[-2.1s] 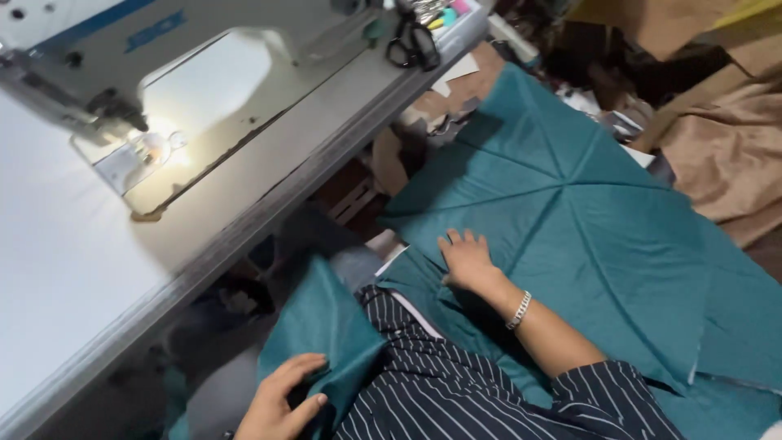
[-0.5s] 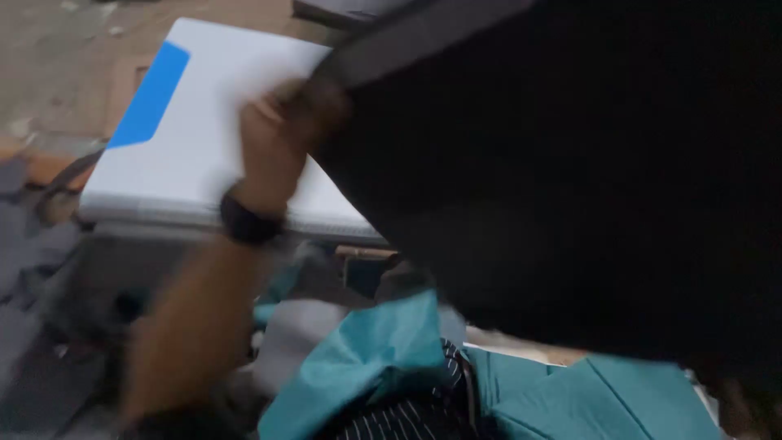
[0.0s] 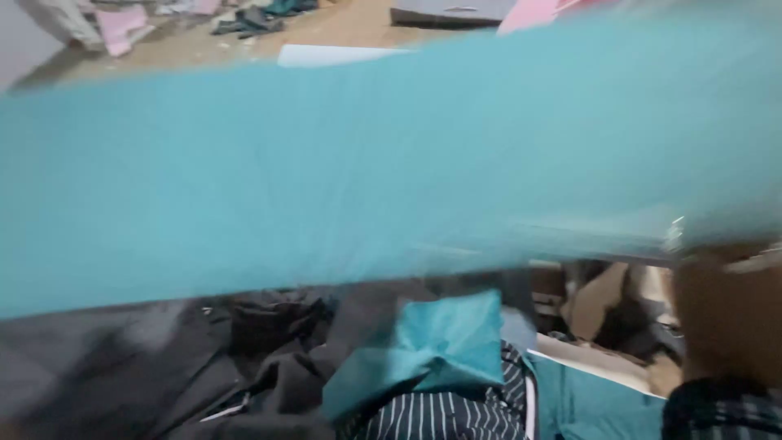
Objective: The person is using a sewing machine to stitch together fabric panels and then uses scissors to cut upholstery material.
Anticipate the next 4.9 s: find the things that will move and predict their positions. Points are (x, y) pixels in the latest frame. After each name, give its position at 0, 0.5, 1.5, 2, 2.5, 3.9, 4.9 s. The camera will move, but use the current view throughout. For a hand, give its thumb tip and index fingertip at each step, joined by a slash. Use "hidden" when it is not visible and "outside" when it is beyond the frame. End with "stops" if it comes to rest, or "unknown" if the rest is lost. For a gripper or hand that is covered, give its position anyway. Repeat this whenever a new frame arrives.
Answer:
teal panel with star seams: (354, 177) (272, 180) (294, 106) (302, 103) (292, 112) (292, 112) (231, 165)
plain teal fabric piece: (422, 354) (422, 354) (422, 354) (422, 354) (416, 337) (488, 287) (458, 285)
left hand: (67, 247)/(55, 235) (282, 197)/(265, 182) (414, 133)/(403, 103) (419, 113)/(406, 88) (415, 179)/(408, 175) (362, 264)/(373, 258) (231, 285)/(250, 273)
right hand: (580, 117)/(560, 116) (424, 194)/(418, 189) (419, 181)/(408, 173) (423, 216)/(415, 210) (481, 270)/(487, 265) (596, 289)/(602, 287) (509, 274)/(491, 253)

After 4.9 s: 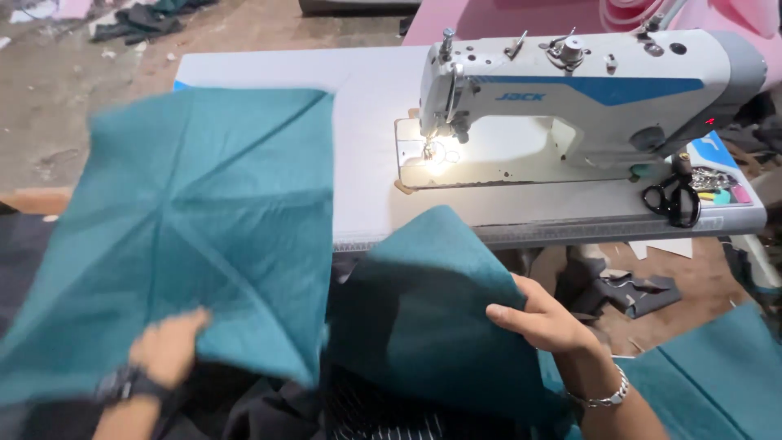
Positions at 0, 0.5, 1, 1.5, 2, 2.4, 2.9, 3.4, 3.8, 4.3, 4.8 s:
teal panel with star seams: (169, 205) (184, 332) outside stops
plain teal fabric piece: (440, 318) (401, 339) (124, 145) (259, 184) (269, 122) (280, 124) (280, 136) (274, 135) (279, 146) (279, 146) (274, 208)
black-handled tailor's scissors: (673, 196) (673, 196) (673, 196) hidden hidden hidden (675, 189) (684, 185) (600, 233) (347, 285) (323, 384)
right hand: (494, 309)/(471, 283) (387, 301)/(368, 292) (196, 39)/(204, 37) (391, 202)/(405, 178) (415, 201)/(418, 194) (434, 196)/(436, 191) (645, 206)/(671, 212) (660, 221)/(674, 212) (525, 308)/(529, 292) (380, 336)/(368, 302) (356, 284)/(355, 290)

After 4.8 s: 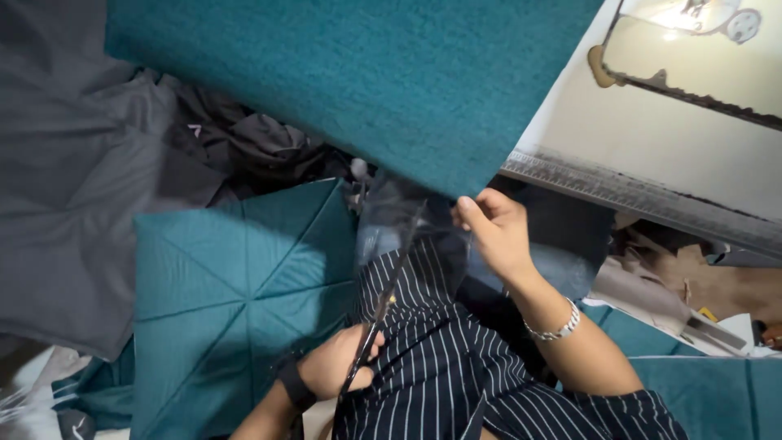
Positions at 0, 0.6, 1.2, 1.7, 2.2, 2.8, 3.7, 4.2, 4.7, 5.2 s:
plain teal fabric piece: (379, 67) (401, 93) (393, 93) (373, 80) (362, 52) (380, 9) outside outside outside outside
black-handled tailor's scissors: (386, 299) (385, 304) (418, 272) (417, 270) (419, 261) (420, 255) (425, 238) (437, 218) (447, 201) (459, 172)
left hand: (369, 373)/(379, 341) (362, 363)/(372, 330) (393, 330)/(403, 298) (396, 328)/(408, 298) (398, 319)/(411, 290) (406, 309)/(422, 280) (419, 283)/(436, 259) (430, 260)/(452, 235) (443, 238)/(464, 225) (452, 213)/(468, 198)
right hand: (463, 198)/(457, 203) (462, 209)/(461, 211) (467, 212)/(460, 213) (463, 217)/(453, 212) (458, 220)/(450, 219) (453, 223)/(448, 220) (444, 228)/(440, 217) (441, 230)/(438, 223) (432, 229)/(435, 229) (432, 238)/(437, 238)

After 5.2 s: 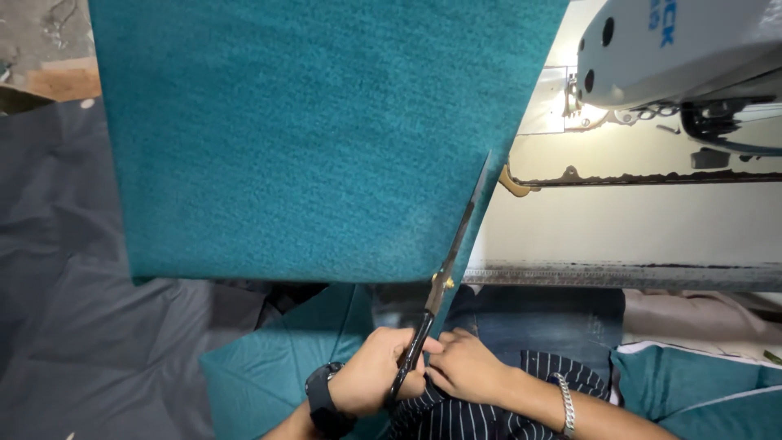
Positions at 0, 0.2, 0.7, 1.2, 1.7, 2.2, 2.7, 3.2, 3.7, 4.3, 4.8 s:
plain teal fabric piece: (312, 128) (317, 126) (322, 121) (323, 99) (310, 112) (292, 113) stops
black-handled tailor's scissors: (441, 282) (448, 261) (451, 256) (230, 92) (191, 131) (422, 310) (434, 319) (443, 209) (448, 186) (454, 137) (458, 97)
narrow teal fabric strip: hidden hidden hidden (479, 217) (468, 182) (460, 214) (462, 180) (465, 165) (465, 159) (468, 137) (467, 131)
left hand: (424, 383)/(438, 354) (427, 362)/(443, 333) (433, 356)/(445, 332) (271, 174)/(192, 137) (266, 196)/(186, 188) (417, 418)/(410, 403) (417, 391)/(420, 392) (444, 310)/(430, 312) (450, 288)/(444, 281) (463, 236)/(461, 242) (470, 197)/(459, 214)
right hand: (431, 375)/(437, 370) (432, 375)/(438, 368) (435, 377)/(440, 367) (456, 369)/(453, 351) (465, 292)/(450, 246) (464, 273)/(468, 235) (471, 258)/(467, 240) (476, 261)/(466, 245) stops

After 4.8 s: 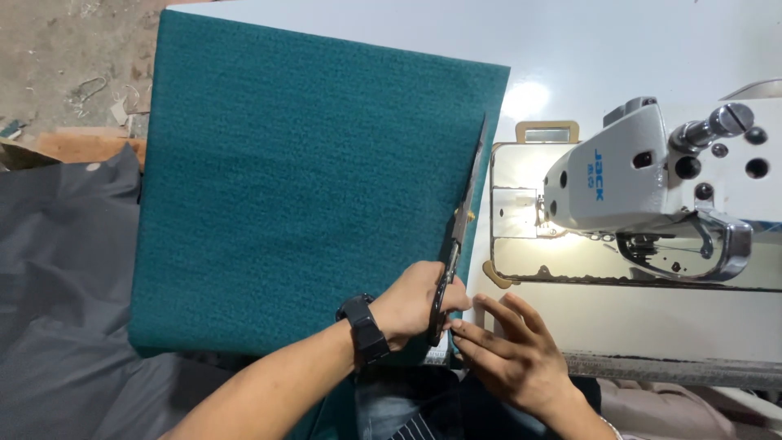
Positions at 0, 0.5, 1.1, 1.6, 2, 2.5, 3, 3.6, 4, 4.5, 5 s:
plain teal fabric piece: (308, 196) (308, 196) (308, 196) (308, 196) (285, 208) (308, 215) (275, 217) (277, 222) (289, 230) (302, 284) (301, 298)
black-handled tailor's scissors: (463, 216) (472, 185) (472, 167) (473, 175) (149, 148) (325, 152) (190, 121) (271, 103) (236, 166) outside outside
narrow teal fabric strip: (469, 244) (475, 230) (476, 216) (477, 239) outside outside outside outside hidden hidden hidden
left hand: (467, 298)/(457, 313) (477, 262)/(463, 272) (482, 235)/(470, 244) (482, 239)/(470, 249) (232, 186)/(168, 202) (307, 211)/(272, 156) (246, 182)/(188, 176) (280, 175)/(232, 137) (282, 252)/(254, 240) outside outside
right hand: (469, 355)/(458, 337) (469, 355)/(459, 338) (471, 358)/(465, 345) (474, 371)/(465, 360) outside/(503, 430) (554, 376)/(563, 364) (372, 306)/(341, 232) (381, 282)/(398, 206) (440, 364)/(442, 325) (409, 385)/(409, 389) (415, 391)/(414, 398)

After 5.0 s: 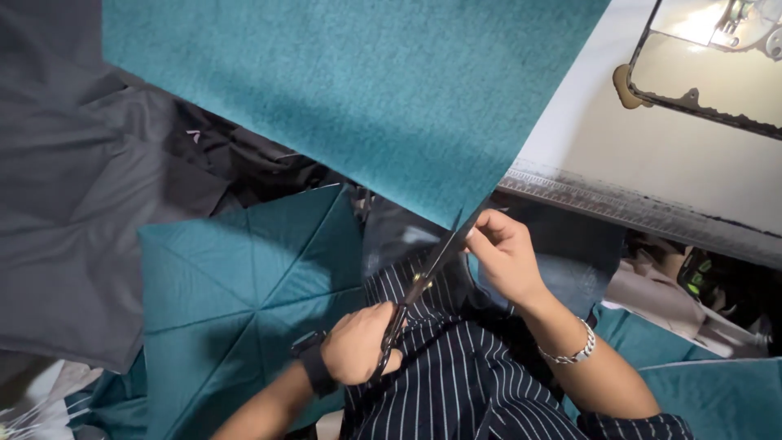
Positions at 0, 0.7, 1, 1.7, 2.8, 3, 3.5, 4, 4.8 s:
plain teal fabric piece: (360, 86) (364, 68) (361, 62) (373, 32) outside outside outside outside outside
black-handled tailor's scissors: (420, 282) (430, 271) (435, 269) (449, 237) (486, 161) (494, 143) (529, 96) (558, 56) outside
left hand: (394, 357)/(393, 328) (403, 341)/(412, 319) (410, 345)/(418, 325) (420, 335)/(432, 307) (448, 263)/(463, 243) (460, 247)/(470, 227) (484, 206)/(492, 191) (511, 171)/(516, 158) (613, 52)/(595, 61)
right hand: (466, 229)/(461, 235) (468, 231)/(463, 236) (465, 237)/(460, 238) (452, 254)/(448, 247) (444, 259)/(447, 253) (443, 259)/(445, 254) (442, 254)/(446, 251) stops

